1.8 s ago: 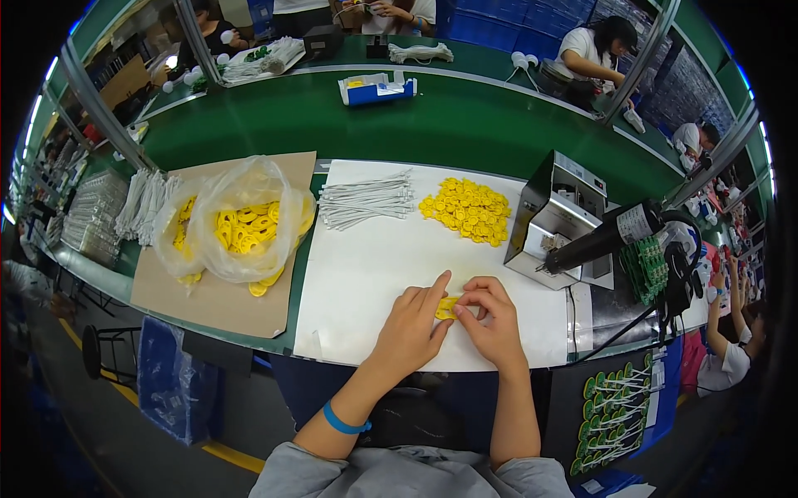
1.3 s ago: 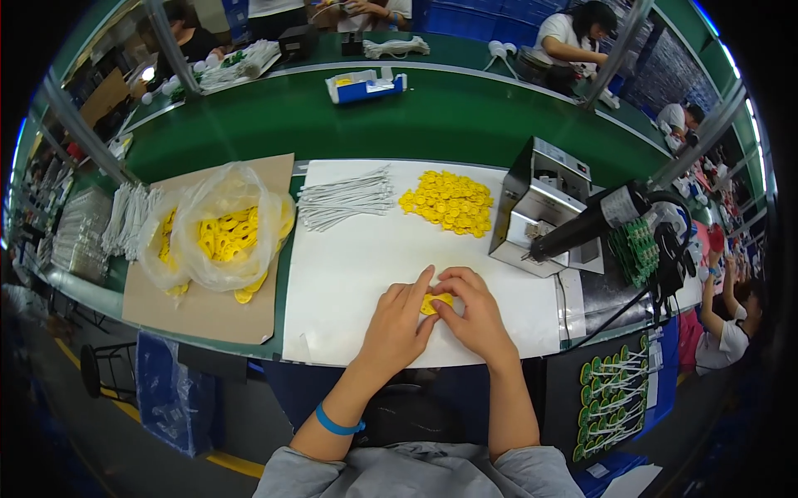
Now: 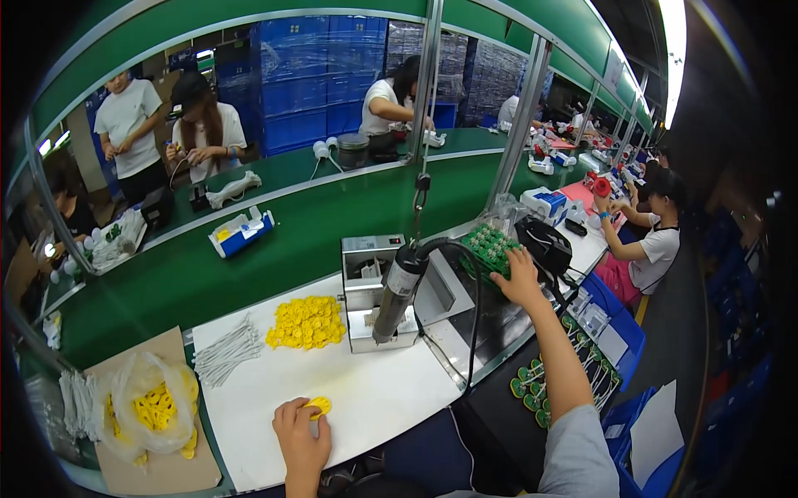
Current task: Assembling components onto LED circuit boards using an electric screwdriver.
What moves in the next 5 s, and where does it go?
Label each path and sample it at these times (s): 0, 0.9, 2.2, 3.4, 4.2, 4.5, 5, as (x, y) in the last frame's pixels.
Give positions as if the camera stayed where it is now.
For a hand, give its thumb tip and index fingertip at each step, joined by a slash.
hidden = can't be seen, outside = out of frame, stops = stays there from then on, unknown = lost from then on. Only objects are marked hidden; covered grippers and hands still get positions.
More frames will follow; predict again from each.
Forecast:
yellow oval plastic housing: (318, 407) (308, 405) (299, 401) stops
green circuit board panel: (489, 247) (506, 241) (534, 268) (466, 238) (470, 241) (472, 243) (502, 288)
left hand: (321, 422)/(316, 413) (320, 423)/(301, 398) (472, 311)/(457, 291) (446, 266)/(425, 250) (445, 265)/(432, 254) (448, 266)/(435, 255) (475, 280)/(476, 293)
right hand: (495, 275)/(508, 252) (537, 242)/(537, 235) (558, 282)/(563, 277) (478, 228)/(486, 220) (483, 233)/(479, 232) (490, 236)/(487, 234) (531, 282)/(527, 276)

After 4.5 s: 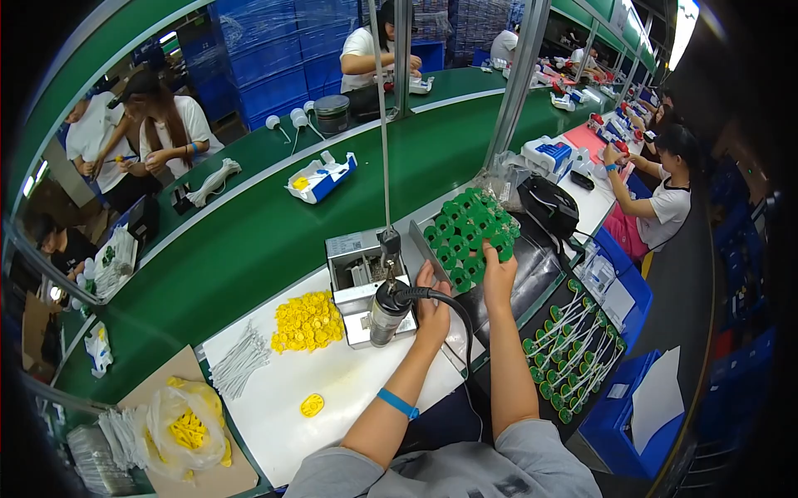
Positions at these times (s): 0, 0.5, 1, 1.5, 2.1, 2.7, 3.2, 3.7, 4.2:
green circuit board panel: (470, 237) (500, 289) (494, 297) (455, 321) (467, 305) (468, 230) (473, 240) (486, 273) (529, 293)
left hand: (441, 283)/(428, 264) (471, 300)/(472, 313) (476, 302)/(479, 293) (466, 298)/(479, 286) (454, 290)/(463, 297) (423, 289)/(436, 300) (428, 298)/(441, 311) (439, 298)/(444, 305) (450, 300)/(455, 296)
right hand: (489, 245)/(485, 241) (532, 303)/(528, 293) (537, 308)/(527, 299) (513, 312)/(493, 315) (479, 324)/(493, 288) (442, 263)/(445, 257) (457, 267)/(459, 261) (468, 306)/(467, 303) (533, 313)/(529, 300)

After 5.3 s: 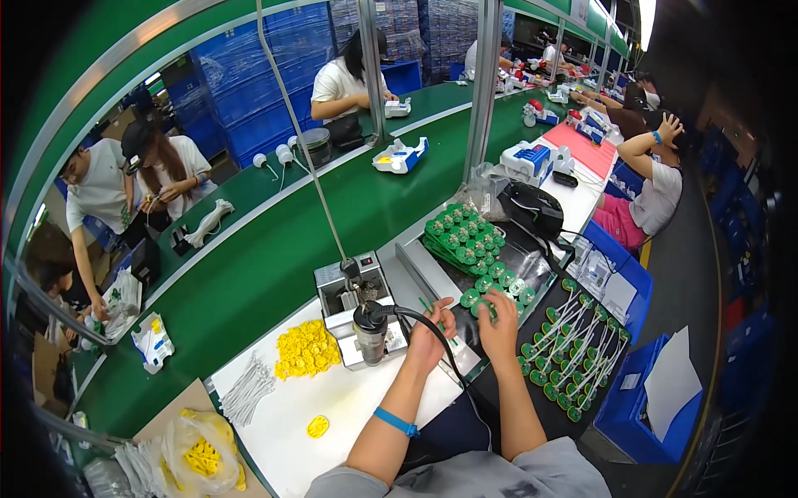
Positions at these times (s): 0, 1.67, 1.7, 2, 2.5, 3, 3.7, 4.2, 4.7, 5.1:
green circuit board panel: (464, 235) (436, 253) (429, 251) (422, 248) (422, 249) (434, 260) (482, 304) (451, 321) (458, 319) (468, 293)
thin green circuit board edge strips: (433, 312) hidden hidden hidden hidden hidden (412, 329) hidden hidden hidden
left hand: (437, 306)/(452, 299) (402, 316)/(424, 330) (399, 316)/(421, 330) (402, 319)/(423, 333) (404, 318)/(426, 331) (407, 312)/(427, 318) (433, 323)/(438, 323) (438, 313)/(444, 300) (433, 313)/(429, 323) (420, 311)/(426, 321)
right hand: (484, 306)/(488, 298) (441, 253)/(442, 246) (435, 255)/(438, 247) (419, 272)/(425, 259) (418, 272)/(425, 260) (441, 269)/(446, 261) (511, 325)/(503, 318) (483, 328)/(473, 326) (491, 340)/(480, 320) (460, 320)/(465, 306)

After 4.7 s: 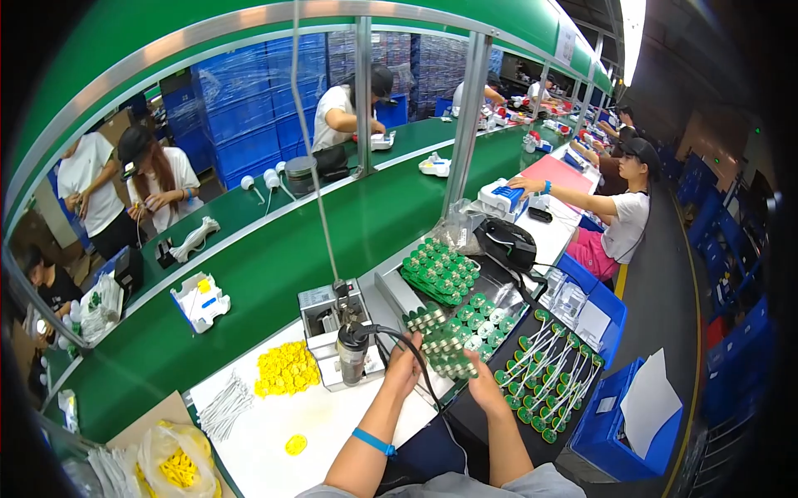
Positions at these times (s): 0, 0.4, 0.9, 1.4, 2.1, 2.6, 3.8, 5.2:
green circuit board panel: (439, 342) (459, 315) (435, 265) (438, 269) (451, 286) (492, 317) (477, 329) (477, 329)
thin green circuit board edge strips: hidden hidden (401, 368) (404, 367) (407, 365) (399, 351) (407, 347) (399, 373)
left hand: (416, 334)/(412, 343) (404, 333)/(410, 342) (384, 338)/(403, 347) (387, 338)/(402, 354) (392, 338)/(411, 346) (420, 341)/(420, 345) (409, 329)/(430, 340) (387, 340)/(410, 353)
right hand: (469, 358)/(459, 342) (442, 340)/(446, 328) (396, 312)/(407, 315) (406, 306)/(409, 307) (422, 331)/(425, 332) (484, 341)/(483, 330) (457, 301)/(458, 302) (445, 265)/(449, 263)

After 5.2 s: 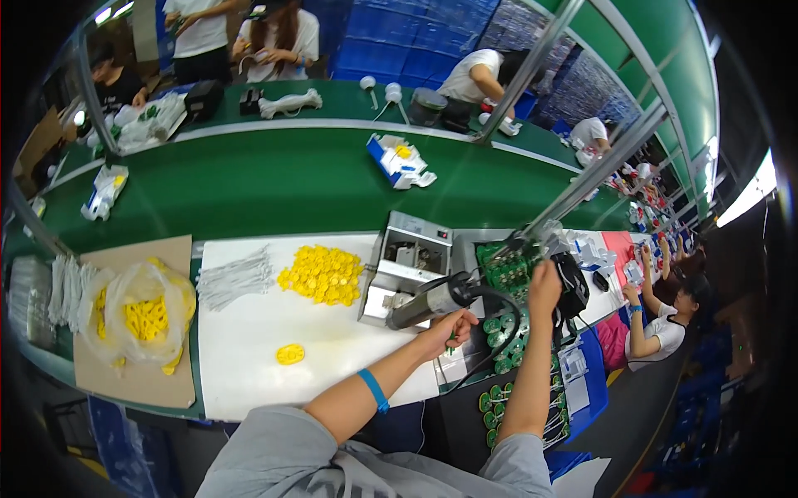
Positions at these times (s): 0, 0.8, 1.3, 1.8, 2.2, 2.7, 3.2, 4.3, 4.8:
green circuit board panel: (507, 263) (488, 256) (489, 256) (490, 255) (493, 255) (492, 255) (494, 263) (515, 328) (494, 322)
thin green circuit board edge strips: (453, 337) (459, 329) (458, 324) (460, 319) (461, 319) (461, 318) (459, 315) (471, 309) hidden
left hand: (461, 301)/(473, 324) (475, 332)/(457, 354) (474, 324)/(460, 348) (478, 320)/(462, 345) (479, 318)/(464, 345) (478, 318)/(466, 344) (475, 311)/(468, 339) (489, 318)/(492, 316) (504, 318)/(510, 320)
right hand: (541, 265)/(542, 265) (515, 275)/(506, 275) (514, 273)/(506, 274) (516, 272)/(509, 271) (515, 271)/(511, 268) (512, 269)/(508, 269) (528, 272)/(521, 272) (548, 354)/(542, 345) (526, 350)/(515, 335)

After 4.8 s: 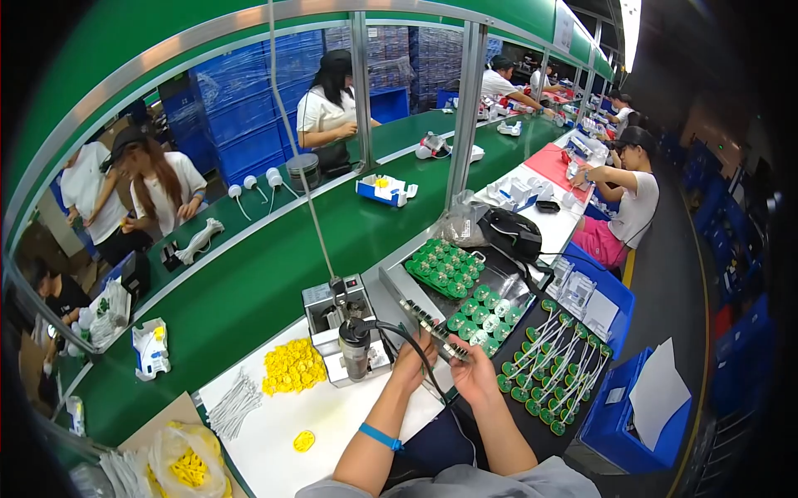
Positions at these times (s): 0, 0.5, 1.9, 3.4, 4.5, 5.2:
green circuit board panel: (435, 331) (456, 328) (430, 271) (488, 316) (470, 326) (470, 326)
green circuit board panel: (444, 266) (444, 266) (444, 266) (444, 266) (444, 266) (427, 269)
thin green circuit board edge strips: hidden hidden hidden (421, 335) (411, 351) (404, 353)
left hand: (428, 331)/(436, 328) (422, 325)/(425, 327) (402, 324)/(422, 338) (430, 335)/(432, 333) (403, 324)/(413, 343) (394, 327)/(412, 341)
right hand: (468, 344)/(450, 337) (504, 335)/(455, 325) (421, 295)/(425, 289) (496, 328)/(487, 318) (436, 293)/(449, 273) (441, 273)/(441, 265)

